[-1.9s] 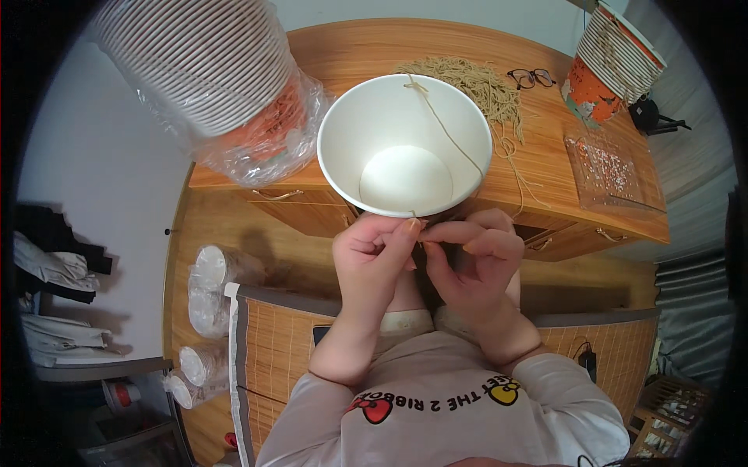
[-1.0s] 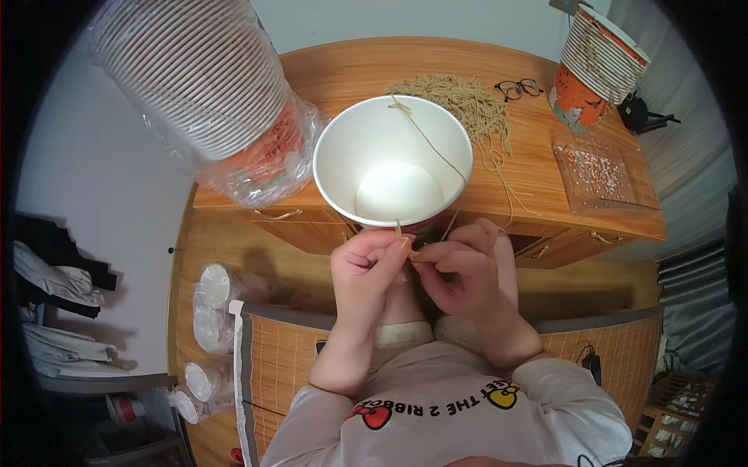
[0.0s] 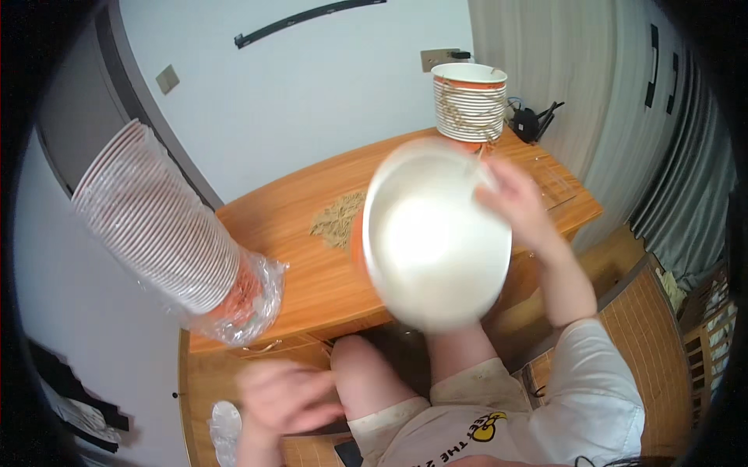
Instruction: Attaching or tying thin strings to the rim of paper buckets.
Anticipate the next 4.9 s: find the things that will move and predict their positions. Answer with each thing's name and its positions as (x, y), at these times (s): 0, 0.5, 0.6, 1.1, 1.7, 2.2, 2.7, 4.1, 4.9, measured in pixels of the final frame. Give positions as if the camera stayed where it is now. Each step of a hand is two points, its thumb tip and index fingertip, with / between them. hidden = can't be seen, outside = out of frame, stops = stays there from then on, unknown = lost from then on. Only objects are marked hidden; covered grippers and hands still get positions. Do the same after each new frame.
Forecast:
orange paper bucket with white inside: (435, 233) (461, 54) (452, 62) (466, 78) stops
orange paper bucket with white inside: (107, 158) (107, 158) (107, 158) (105, 160) (110, 149) (83, 149) hidden (333, 284) (333, 284)
thin tan string: (432, 126) (454, 90) (449, 93) hidden hidden hidden hidden hidden hidden
thin tan string: hidden hidden hidden hidden (431, 275) (431, 275) (431, 273) (412, 319) (396, 366)
left hand: (330, 397)/(318, 376) (58, 189)/(51, 167) (66, 196)/(62, 178) (65, 197)/(74, 183) (85, 172)/(88, 182) (53, 165)/(55, 157) unknown
right hand: (475, 188)/(465, 169) (493, 38)/(492, 41) (486, 43)/(487, 45) (496, 79)/(497, 76) (492, 72)/(488, 78) (450, 245)/(445, 232) (448, 297)/(439, 294) (421, 317)/(427, 314) (423, 399)/(422, 397)

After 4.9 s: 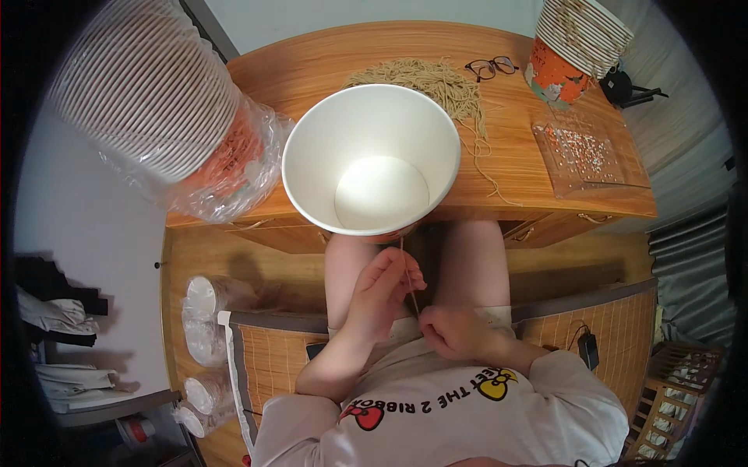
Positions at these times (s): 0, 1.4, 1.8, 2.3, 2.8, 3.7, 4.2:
thin tan string: (410, 286) (390, 246) (377, 235) (381, 234) (381, 225) (392, 245) (392, 236)
left hand: (399, 260)/(406, 267) (385, 261)/(381, 270) (377, 246)/(370, 261) (382, 245)/(372, 260) (379, 235)/(374, 250) (372, 256)/(391, 251) (394, 252)/(397, 241)
right hand: (425, 331)/(424, 328) (437, 312)/(469, 270) (437, 299)/(468, 285) (439, 297)/(467, 289) (416, 229)/(386, 212) (414, 300)/(393, 282) (404, 276)/(419, 254)

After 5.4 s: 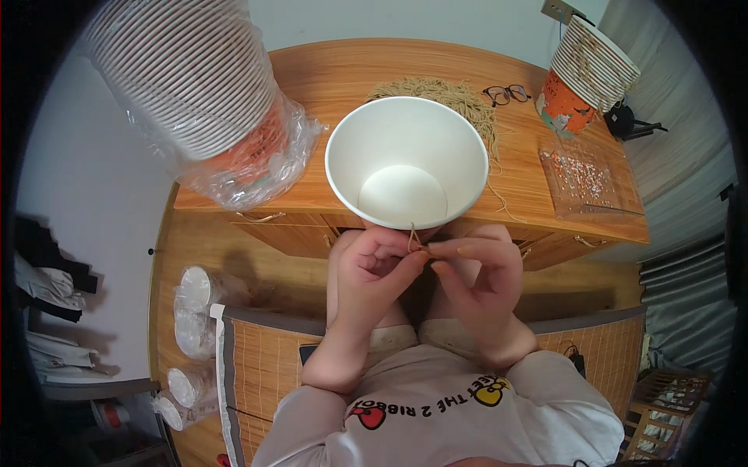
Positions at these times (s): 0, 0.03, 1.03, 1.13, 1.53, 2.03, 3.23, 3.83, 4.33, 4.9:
left hand: (418, 257)/(408, 246) (418, 258)/(409, 246) (397, 244)/(390, 235) (399, 242)/(391, 234) (402, 251)/(396, 240) (405, 248)/(401, 237) (411, 246)/(407, 239) (424, 241)/(420, 228) (415, 234)/(412, 226) (420, 244)/(427, 238)
right hand: (439, 265)/(467, 252) (438, 264)/(464, 251) (417, 251)/(419, 244) (420, 257)/(427, 254) (418, 243)/(439, 244) (422, 241)/(458, 254) (435, 241)/(473, 246) (429, 239)/(460, 230) (425, 244)/(457, 233) (424, 264)/(450, 242)

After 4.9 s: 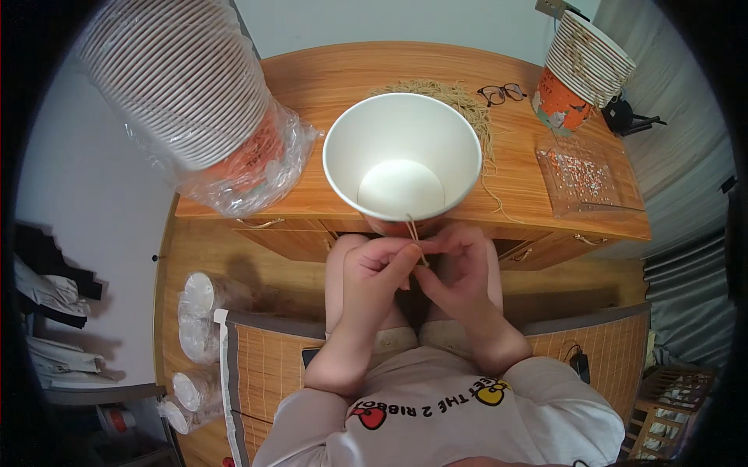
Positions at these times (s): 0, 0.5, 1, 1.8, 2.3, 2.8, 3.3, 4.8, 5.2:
orange paper bucket with white inside: (402, 161) (399, 162) (409, 203) (435, 293) (440, 294) (447, 298) (466, 307) (461, 305) (467, 313)
thin tan string: (415, 236) (414, 266) (403, 313) (420, 380) (427, 382) (437, 385) (457, 402) (471, 398) (447, 403)
left hand: (412, 248)/(420, 241) (405, 239)/(414, 235) (314, 243)/(374, 185) (352, 362)/(373, 299) (382, 368)/(375, 344) (400, 372)/(366, 352) (442, 384)/(383, 386) (455, 393)/(409, 400) (409, 407)/(378, 342)
right hand: (418, 267)/(442, 245) (422, 302)/(422, 297) (416, 353)/(418, 357) (499, 231)/(486, 217) (501, 233)/(486, 219) (506, 238)/(488, 225) (517, 257)/(498, 231) (507, 241)/(495, 236) (510, 234)/(498, 234)

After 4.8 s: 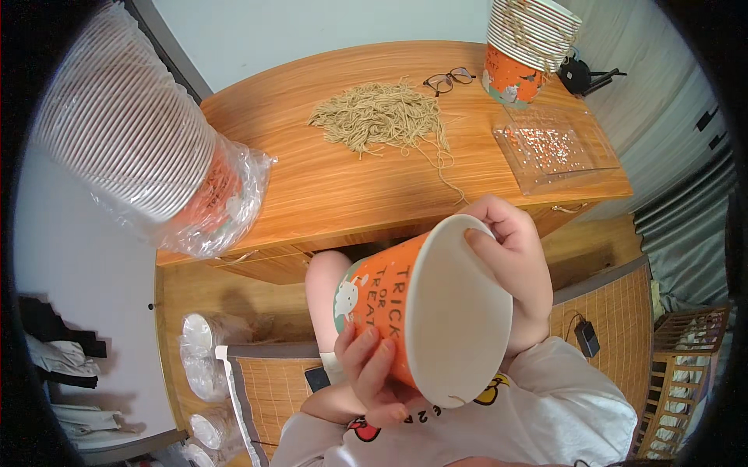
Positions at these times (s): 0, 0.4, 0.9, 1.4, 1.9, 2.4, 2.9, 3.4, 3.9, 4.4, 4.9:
orange paper bucket with white inside: (427, 309) (434, 316) (440, 305) (401, 278) (369, 229) (414, 343) (401, 349) (385, 216) (355, 169) stops
thin tan string: (457, 399) (427, 410) (425, 397) (404, 371) (412, 329) (455, 330) (416, 334) (397, 217) (403, 211) (409, 193) (395, 198)
left hand: (444, 395)/(389, 411) (392, 417)/(344, 360) (321, 347)/(376, 277) (387, 342)/(335, 261) (334, 307)/(321, 224) (301, 284)/(326, 273) (323, 289)/(317, 250) (397, 338)/(399, 308) (454, 322)/(461, 300) (435, 283)/(453, 264) (392, 254)/(425, 249)
right hand: (470, 233)/(456, 230) (473, 224)/(460, 227) (482, 209)/(480, 212) (565, 146)/(566, 138) (399, 363)/(389, 326) (555, 299)/(528, 296) (495, 388)/(502, 357) (427, 300)/(450, 286) (435, 297)/(446, 278) (439, 292)/(447, 279) (443, 279)/(433, 271)

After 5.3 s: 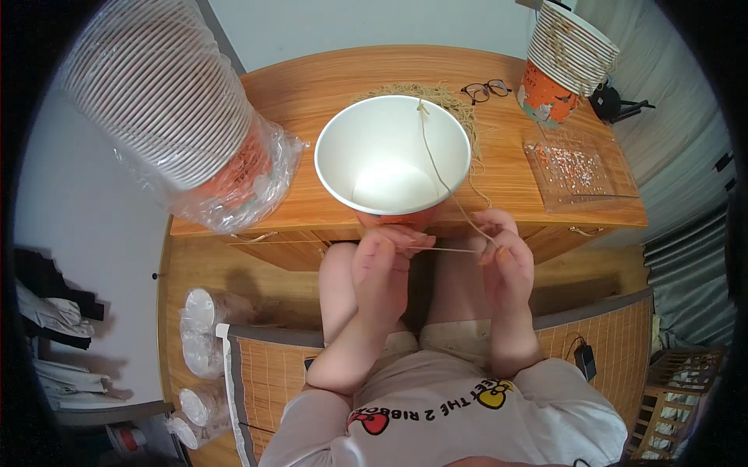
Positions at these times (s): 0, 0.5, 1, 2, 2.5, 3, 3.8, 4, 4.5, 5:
thin tan string: (453, 198) (457, 183) (457, 179) (431, 139) (430, 139) (444, 156) (440, 154) (436, 155) (449, 159) (450, 161)
left hand: (382, 243)/(408, 242) (409, 278)/(418, 283) (413, 296)/(418, 292) (362, 226)/(356, 229) (368, 223)/(362, 226) (371, 223)/(364, 224) (393, 253)/(380, 247) (395, 255)/(378, 253) (384, 247)/(394, 235) (386, 249)/(394, 238)
right hand: (498, 252)/(479, 263) (465, 286)/(485, 269) (416, 304)/(430, 262) (414, 212)/(395, 195) (399, 228)/(365, 198) (381, 226)/(364, 194) (412, 237)/(394, 205) (404, 239)/(394, 205) (398, 273)/(397, 269) (407, 257)/(415, 241)

